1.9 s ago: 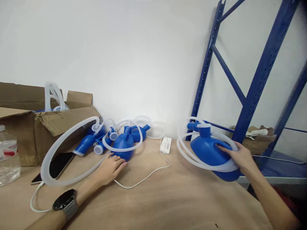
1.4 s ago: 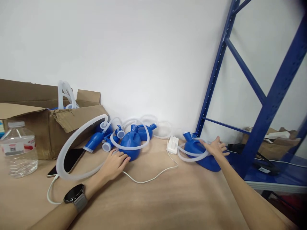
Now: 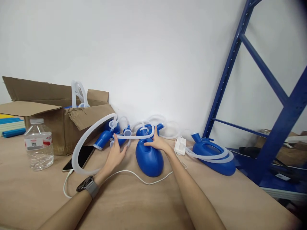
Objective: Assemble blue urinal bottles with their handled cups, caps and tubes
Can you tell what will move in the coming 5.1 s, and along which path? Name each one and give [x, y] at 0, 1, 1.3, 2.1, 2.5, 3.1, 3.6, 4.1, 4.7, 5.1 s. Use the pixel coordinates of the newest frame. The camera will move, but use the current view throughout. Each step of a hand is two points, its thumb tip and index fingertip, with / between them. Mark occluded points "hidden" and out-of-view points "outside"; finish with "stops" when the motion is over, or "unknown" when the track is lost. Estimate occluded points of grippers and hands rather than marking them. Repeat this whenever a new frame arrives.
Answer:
blue urinal bottle: [149, 157] [160, 148] [171, 132] [171, 145] [167, 154] [171, 154] stops
blue handled cup: [127, 132] [127, 132] [127, 132] [137, 143] [137, 152] [141, 160] [139, 161] [140, 156] [135, 161] [135, 161]
translucent corrugated tube: [137, 137] [139, 140] [149, 137] [149, 138] [152, 140] [176, 153] stops
translucent cap with strap: hidden hidden hidden [130, 145] [129, 158] [135, 164] [131, 166] [133, 163] [125, 163] [120, 160]
white plastic rim ring: hidden hidden [166, 100] [161, 117] hidden hidden hidden hidden hidden hidden
left hand: [126, 145]/[115, 133] [129, 145]/[129, 136] [129, 148]/[126, 132] [136, 146]/[135, 137] [133, 158]/[134, 147] [142, 166]/[143, 153] [137, 154]/[137, 159] [136, 156]/[136, 160] [129, 144]/[125, 152] [124, 138]/[119, 147]
right hand: [145, 145]/[155, 127] [158, 139]/[154, 131] [171, 121]/[170, 113] [170, 133]/[169, 124] [163, 140]/[168, 132] [143, 158]/[137, 152] [139, 161]/[138, 156] [142, 157]/[141, 153] [131, 169]/[137, 154] [134, 167]/[140, 157]

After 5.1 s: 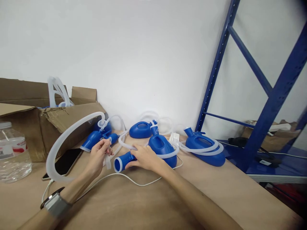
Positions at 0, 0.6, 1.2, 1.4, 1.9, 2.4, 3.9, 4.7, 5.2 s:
blue urinal bottle: [162, 150] [162, 150] [162, 150] [162, 150] [162, 150] [162, 150] [173, 169] [170, 164] [170, 164]
blue handled cup: [125, 161] [133, 143] [131, 150] [131, 152] [134, 151] [144, 133] [157, 182] [145, 168] [147, 162]
translucent corrugated tube: [162, 157] [162, 157] [162, 157] [162, 157] [162, 157] [150, 126] [158, 163] [153, 174] [145, 168]
translucent cap with strap: [108, 161] [112, 178] stops
white plastic rim ring: [118, 165] [127, 147] [125, 154] [123, 154] [126, 155] [125, 165] hidden hidden [122, 167]
white plastic rim ring: hidden hidden hidden hidden hidden hidden [157, 133] [145, 135] [145, 135]
left hand: [112, 138]/[107, 148] [122, 152]/[124, 148] [128, 157]/[126, 161] [127, 158]/[121, 164] [127, 160]/[123, 165] [125, 157]/[121, 164] [157, 157]/[158, 159] [135, 162]/[133, 167] [137, 151]/[138, 151]
right hand: [125, 167]/[132, 155] [133, 149]/[141, 143] [133, 155]/[140, 149] [132, 158]/[139, 152] [138, 153]/[142, 149] [150, 136]/[152, 134] [174, 160]/[161, 161] [144, 173]/[144, 153] [150, 162]/[152, 153]

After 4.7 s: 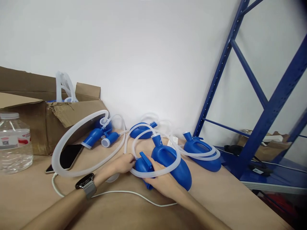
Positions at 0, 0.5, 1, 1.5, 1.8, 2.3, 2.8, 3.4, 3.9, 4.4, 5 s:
blue handled cup: [144, 169] [146, 163] [146, 164] [145, 165] [144, 167] [145, 165] [150, 163] [149, 168] [151, 161] [147, 171] [147, 171]
translucent corrugated tube: [156, 174] [154, 168] [156, 177] [159, 185] [159, 181] [159, 177] [158, 183] [154, 189] [154, 183] [165, 192] [159, 177]
left hand: [134, 163]/[133, 167] [139, 151]/[138, 152] [138, 154]/[134, 157] [138, 154]/[135, 158] [134, 150]/[130, 153] [136, 164]/[141, 157] [141, 167]/[136, 164] [140, 170]/[131, 170] [136, 165]/[132, 162] [139, 168]/[144, 156] [133, 157]/[137, 150]
right hand: [144, 173]/[145, 154] [151, 163]/[152, 154] [149, 162]/[150, 155] [142, 169]/[149, 155] [144, 167]/[148, 156] [149, 164]/[150, 159] [154, 164]/[156, 156] [152, 176]/[149, 166] [156, 168]/[150, 160] [161, 160]/[156, 150] [156, 138]/[155, 140]

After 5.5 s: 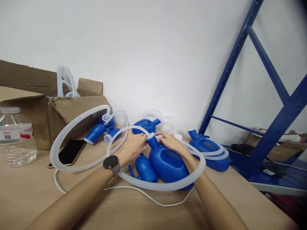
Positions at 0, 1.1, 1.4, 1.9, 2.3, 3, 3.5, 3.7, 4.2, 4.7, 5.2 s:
blue urinal bottle: [170, 165] [173, 166] [174, 167] [175, 168] [178, 169] [177, 170] [176, 168] [177, 166] [183, 162] stops
blue handled cup: [145, 169] [145, 169] [145, 169] [145, 169] [145, 169] [145, 169] [145, 169] [145, 169] [145, 169] [149, 172] [155, 168]
translucent corrugated tube: [161, 187] [164, 216] [166, 215] [170, 206] outside stops
white plastic rim ring: [150, 136] [154, 140] [156, 139] [156, 141] [156, 142] [161, 143] [154, 139] [148, 139] [144, 139] [145, 157] [154, 161]
left hand: [144, 141]/[144, 141] [145, 138]/[139, 142] [158, 143]/[151, 139] [152, 133]/[151, 138] [146, 129]/[147, 127] [159, 147]/[148, 144] [156, 142]/[143, 140] [150, 145]/[141, 143] [143, 143]/[139, 141] [144, 159]/[141, 162] [149, 167]/[145, 168]
right hand: [160, 139]/[154, 136] [157, 139]/[154, 143] [157, 138]/[156, 144] [155, 135]/[159, 130] [154, 148]/[151, 143] [154, 158]/[154, 148] [156, 162]/[155, 153] [157, 158]/[154, 148] [154, 145]/[150, 129] [152, 177]/[142, 168] [147, 184]/[147, 157]

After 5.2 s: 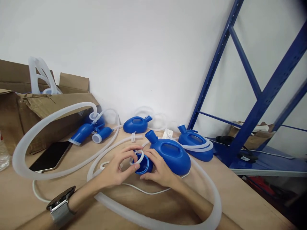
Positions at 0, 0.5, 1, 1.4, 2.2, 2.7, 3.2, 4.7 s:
blue handled cup: [143, 164] [139, 165] [136, 153] [139, 159] [150, 149] [147, 151] [143, 154] [131, 163]
white plastic rim ring: [105, 165] [105, 165] [105, 165] [105, 165] [105, 165] [112, 166] [120, 157] [143, 138]
white plastic rim ring: [137, 157] [144, 165] [122, 143] [125, 156] [139, 143] [134, 145] [131, 150] [137, 149]
left hand: [138, 163]/[135, 165] [139, 174]/[140, 170] [122, 141]/[122, 138] [124, 147]/[134, 146] [126, 154]/[124, 154] [110, 180]/[117, 165] [119, 159]/[118, 160] [149, 137]/[145, 136]
right hand: [137, 180]/[137, 154] [136, 183]/[140, 154] [143, 165]/[142, 147] [143, 169]/[145, 152] [156, 149]/[155, 144] [151, 154]/[152, 146] [148, 156]/[149, 148] [163, 145]/[164, 144]

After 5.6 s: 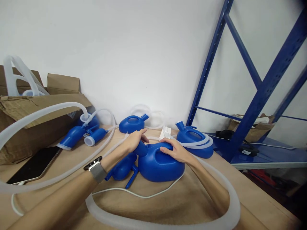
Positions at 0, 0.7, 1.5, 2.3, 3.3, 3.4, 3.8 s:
blue urinal bottle: [161, 162] [162, 163] [168, 156] stops
blue handled cup: [123, 167] [123, 167] [123, 167] [139, 157] [148, 173] [145, 169] [137, 161]
translucent cap with strap: hidden hidden [104, 170] [115, 138] [128, 157] [126, 152] [123, 152]
white plastic rim ring: [136, 143] [136, 146] [144, 132] stops
white plastic rim ring: [130, 151] [130, 151] [130, 151] [132, 142] [136, 156] [133, 150] [128, 152]
left hand: [146, 127]/[150, 141] [140, 123]/[155, 129] [106, 177]/[120, 161] [118, 145]/[121, 134] [136, 166]/[143, 147] [134, 154]/[138, 142] [136, 150]/[131, 144]
right hand: [159, 147]/[158, 143] [160, 149]/[162, 147] [132, 167]/[132, 151] [140, 159]/[141, 147] [144, 153]/[132, 173] [147, 147]/[131, 163] [133, 168]/[138, 145]

